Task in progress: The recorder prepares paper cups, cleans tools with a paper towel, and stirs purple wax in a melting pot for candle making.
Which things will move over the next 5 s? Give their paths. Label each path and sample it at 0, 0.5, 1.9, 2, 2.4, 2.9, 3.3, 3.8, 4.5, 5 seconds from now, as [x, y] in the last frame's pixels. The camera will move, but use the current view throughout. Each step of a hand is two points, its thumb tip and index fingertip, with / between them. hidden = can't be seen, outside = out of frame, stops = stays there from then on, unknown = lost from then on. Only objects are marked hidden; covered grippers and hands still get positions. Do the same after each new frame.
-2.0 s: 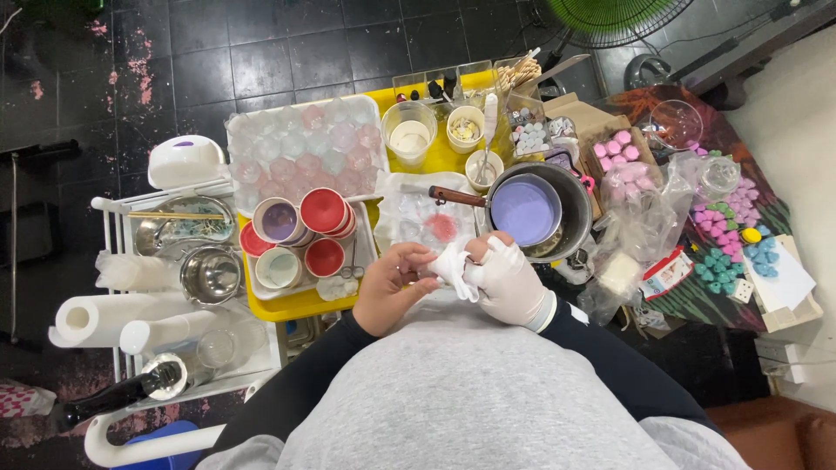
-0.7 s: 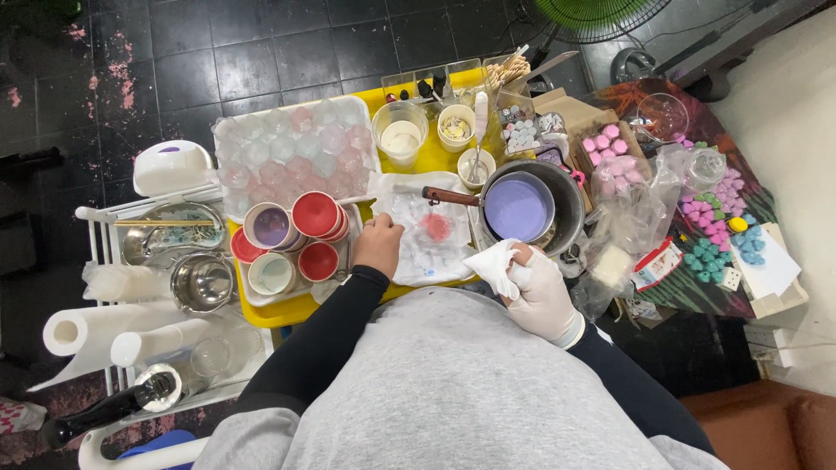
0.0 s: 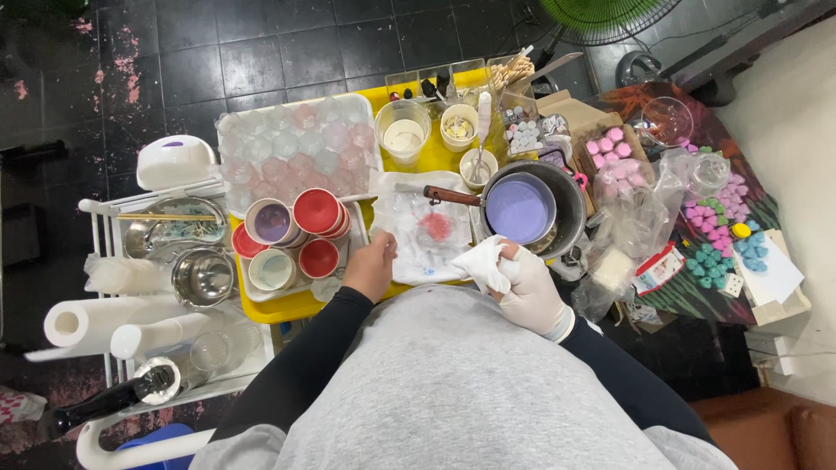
white paper towel: [483, 265] [482, 267] [422, 285] [425, 283] [451, 256] [434, 281] [439, 271] [435, 276] [446, 271] [453, 257]
small clear plastic mold: [385, 240] [388, 239] [402, 274] [403, 276] [401, 260] [408, 273] [408, 275] [411, 274] [418, 275] [425, 269]
left hand: [393, 246]/[391, 244] [400, 242]/[397, 241] [418, 291]/[385, 290] [414, 294]/[379, 277] [406, 279]/[375, 235] [418, 298]/[416, 250] [418, 298]/[407, 256] [422, 300]/[395, 251] [425, 297]/[406, 255] [441, 291]/[447, 281]
right hand: [487, 281]/[471, 275] [485, 284]/[471, 279] [428, 283]/[413, 290] [427, 281]/[417, 290] [443, 267]/[430, 257] [443, 290]/[428, 274] [425, 297]/[415, 279] [453, 291]/[437, 275] [438, 290]/[441, 275] [452, 280]/[434, 252]

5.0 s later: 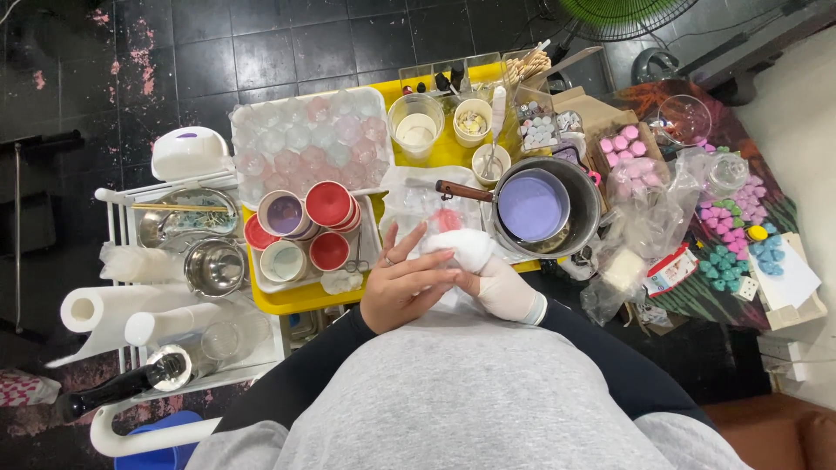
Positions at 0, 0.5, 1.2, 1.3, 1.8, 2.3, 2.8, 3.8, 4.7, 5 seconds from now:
white paper towel: [460, 251] [518, 248] [565, 248] [565, 251] [557, 248] [454, 235] [454, 248] [476, 249] [456, 251] [455, 258]
small clear plastic mold: [432, 262] [393, 240] [413, 218] hidden hidden hidden hidden hidden hidden hidden
small clear plastic mold: hidden hidden hidden hidden [435, 217] [422, 254] [429, 263] stops
left hand: [448, 284]/[454, 275] [411, 239]/[400, 230] [433, 225]/[431, 222] [453, 227]/[451, 220] [449, 228]/[444, 226] [430, 264]/[422, 264] [442, 290]/[428, 276] [435, 279]/[424, 247] [441, 278]/[433, 242] [440, 278]/[432, 241]
right hand: [458, 274]/[441, 246] [512, 251]/[503, 232] [568, 246]/[558, 221] [569, 245]/[559, 222] [557, 247]/[553, 221] [448, 255]/[438, 216] [443, 260]/[432, 241] [488, 256]/[474, 235] [450, 275]/[436, 265] [449, 279]/[437, 276]

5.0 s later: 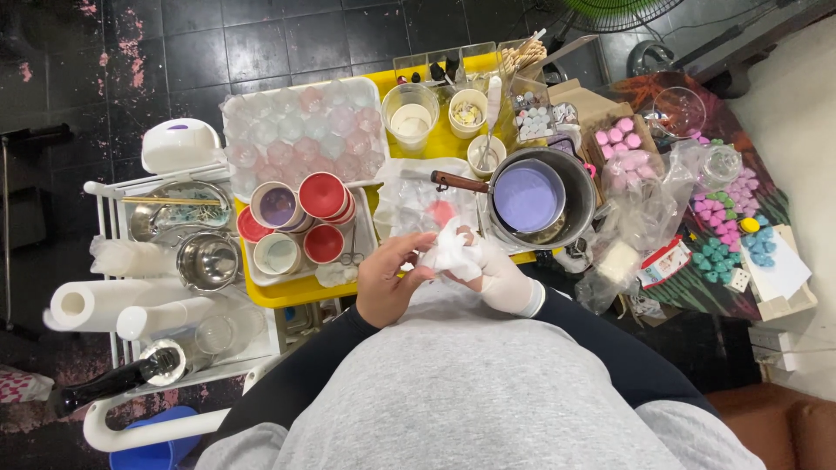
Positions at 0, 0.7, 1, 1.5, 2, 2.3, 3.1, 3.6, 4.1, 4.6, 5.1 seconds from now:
white paper towel: [452, 252] [457, 263] [457, 255] [463, 252] [466, 264] [467, 260] [477, 251] [585, 238] [580, 237] [558, 226] [558, 230]
small clear plastic mold: [426, 258] [433, 259] [434, 259] [437, 257] [444, 258] [444, 261] [424, 235] [448, 212] [438, 205] hidden hidden
left hand: [437, 272]/[429, 235] [444, 275]/[440, 228] [444, 275]/[438, 238] [443, 275]/[438, 244] [451, 275]/[449, 246] [451, 279]/[450, 246] [443, 249]/[427, 224] [461, 222]/[457, 214] [447, 221]/[448, 215] [434, 211]/[435, 202] [444, 208]/[435, 211]
right hand: [447, 273]/[434, 270] [466, 279]/[452, 254] [453, 274]/[446, 260] [459, 271]/[450, 253] [469, 279]/[461, 263] [464, 281]/[460, 274] [493, 245]/[468, 237] [606, 238]/[594, 212] [602, 234]/[588, 209] [576, 220]/[562, 198] [577, 225]/[564, 202]

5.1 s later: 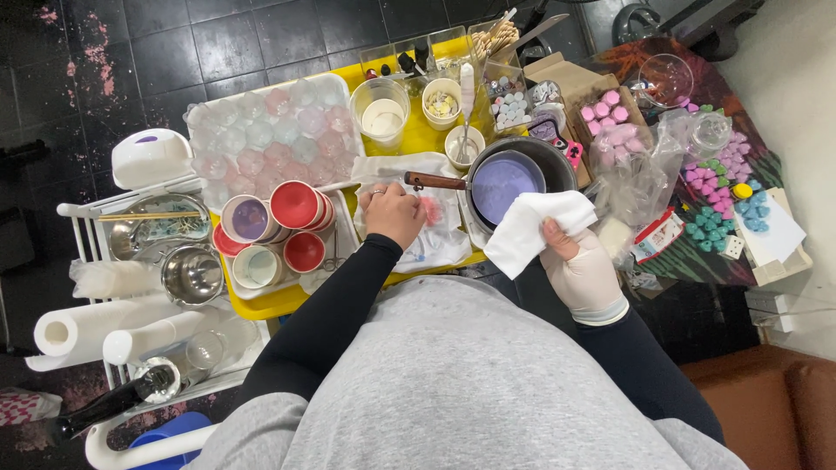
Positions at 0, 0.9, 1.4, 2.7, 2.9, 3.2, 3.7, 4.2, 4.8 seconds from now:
white paper towel: [533, 227] [416, 229] [420, 233] [420, 257] [424, 256] [424, 238] [430, 249] [420, 254] [440, 263]
small clear plastic mold: [402, 196] [384, 244] [390, 252] [397, 254] [398, 256] [399, 250] [407, 256] [408, 253] [419, 263]
left hand: [422, 209]/[414, 213] [393, 257]/[389, 257] [410, 266]/[390, 255] [403, 272]/[390, 239] [408, 274]/[399, 241] [410, 272]/[394, 238] [411, 269]/[404, 238] [410, 267]/[404, 239] [431, 281]/[417, 254]
right hand: [551, 221]/[538, 198] [428, 232]/[406, 217] [409, 238]/[399, 217] [418, 265]/[405, 250] [420, 274]/[411, 262] [421, 262]/[406, 247] [437, 265]/[415, 257] [431, 265]/[426, 256] [437, 270]/[430, 269]

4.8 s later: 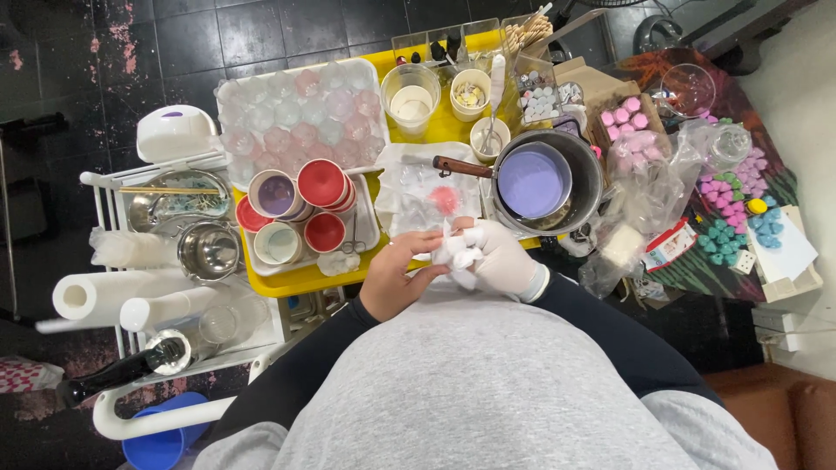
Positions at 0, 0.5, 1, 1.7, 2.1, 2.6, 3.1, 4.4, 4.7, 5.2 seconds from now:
white paper towel: [456, 255] [523, 237] [528, 244] [517, 244] [478, 227] [446, 227] [455, 225] [438, 251] [438, 238] [433, 248]
small clear plastic mold: [436, 252] [417, 206] [414, 187] hidden hidden hidden hidden hidden hidden hidden
small clear plastic mold: hidden hidden hidden [384, 172] [413, 212] [422, 243] [429, 243] [420, 244] stops
left hand: [446, 271]/[435, 243] [427, 206]/[418, 193] [428, 200]/[426, 197] [396, 186]/[398, 187] [420, 223]/[415, 218] [431, 251]/[421, 230] [439, 253]/[421, 235] [423, 260]/[416, 240] [424, 263]/[416, 248] [415, 259]/[413, 243]
right hand: [452, 261]/[445, 260] [525, 237]/[521, 218] [530, 247]/[522, 227] [517, 248]/[508, 229] [486, 233]/[475, 218] [447, 244]/[433, 227] [459, 247]/[442, 223] [437, 257]/[430, 243] [437, 252]/[414, 235] [446, 256]/[433, 254]

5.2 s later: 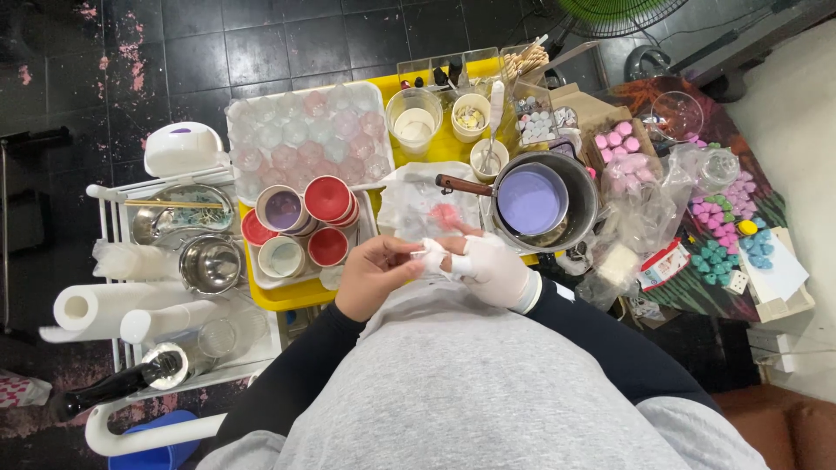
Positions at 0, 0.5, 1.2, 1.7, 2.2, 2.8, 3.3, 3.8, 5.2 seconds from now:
white paper towel: [436, 257] [447, 257] [497, 251] [527, 251] [529, 252] [504, 254] [449, 229] [451, 231] [452, 250]
small clear plastic mold: [421, 256] [429, 255] [410, 219] [397, 185] hidden hidden hidden hidden hidden
small clear plastic mold: hidden hidden hidden hidden [410, 170] [394, 195] [425, 239] [430, 242] [432, 251]
left hand: [418, 268]/[416, 252] [431, 271]/[424, 255] [420, 234]/[424, 225] [416, 197]/[410, 194] [427, 190]/[426, 187] [404, 202]/[397, 197] [431, 257]/[437, 251] [453, 262]/[432, 241] [440, 273]/[423, 232]
right hand: [449, 265]/[436, 264] [446, 273]/[445, 270] [503, 246]/[486, 245] [536, 249]/[515, 239] [539, 249]/[518, 241] [516, 251]/[495, 245] [459, 239]/[436, 237] [470, 237]/[456, 236] [448, 269]/[446, 250]

